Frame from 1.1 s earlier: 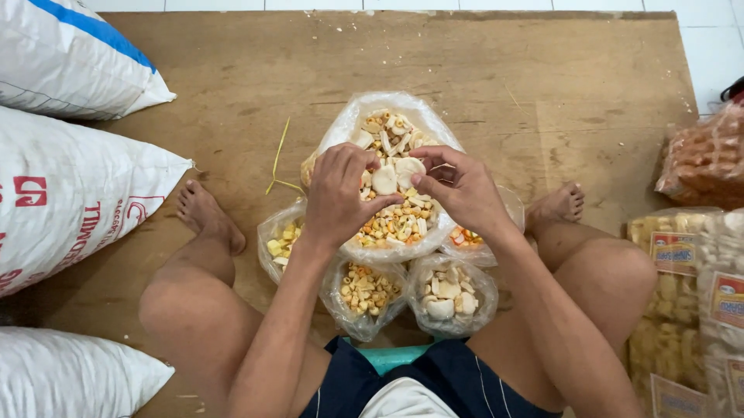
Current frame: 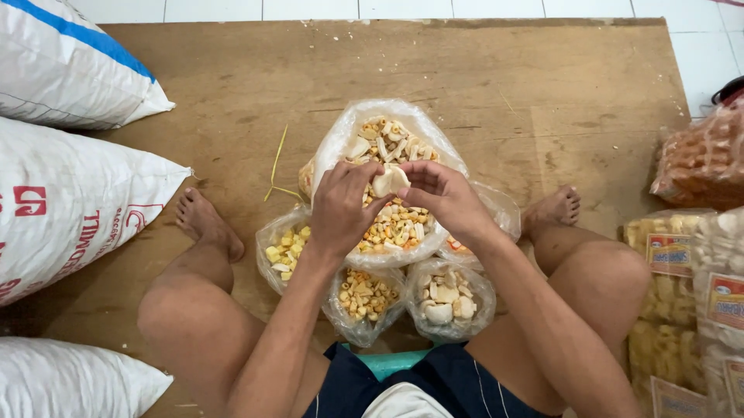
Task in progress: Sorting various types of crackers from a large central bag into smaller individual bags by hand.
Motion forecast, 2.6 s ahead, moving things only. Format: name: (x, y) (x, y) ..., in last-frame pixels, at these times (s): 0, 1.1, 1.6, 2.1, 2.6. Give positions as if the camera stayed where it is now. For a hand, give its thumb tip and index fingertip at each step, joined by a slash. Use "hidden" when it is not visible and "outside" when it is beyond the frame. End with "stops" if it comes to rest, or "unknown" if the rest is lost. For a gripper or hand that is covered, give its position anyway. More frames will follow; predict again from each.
round white crackers: (391, 181) (408, 176) (411, 190) (431, 213) (446, 292)
small white cracker piece: hidden hidden hidden (386, 198) (413, 247)
left hand: (393, 193)/(382, 170) (392, 210)/(386, 170) (388, 185)/(391, 172) (388, 200)/(376, 175) (423, 263)/(406, 216)
right hand: (397, 196)/(397, 168) (395, 201)/(408, 159) (398, 202)/(400, 184) (430, 223)/(431, 209) (441, 270)/(425, 234)

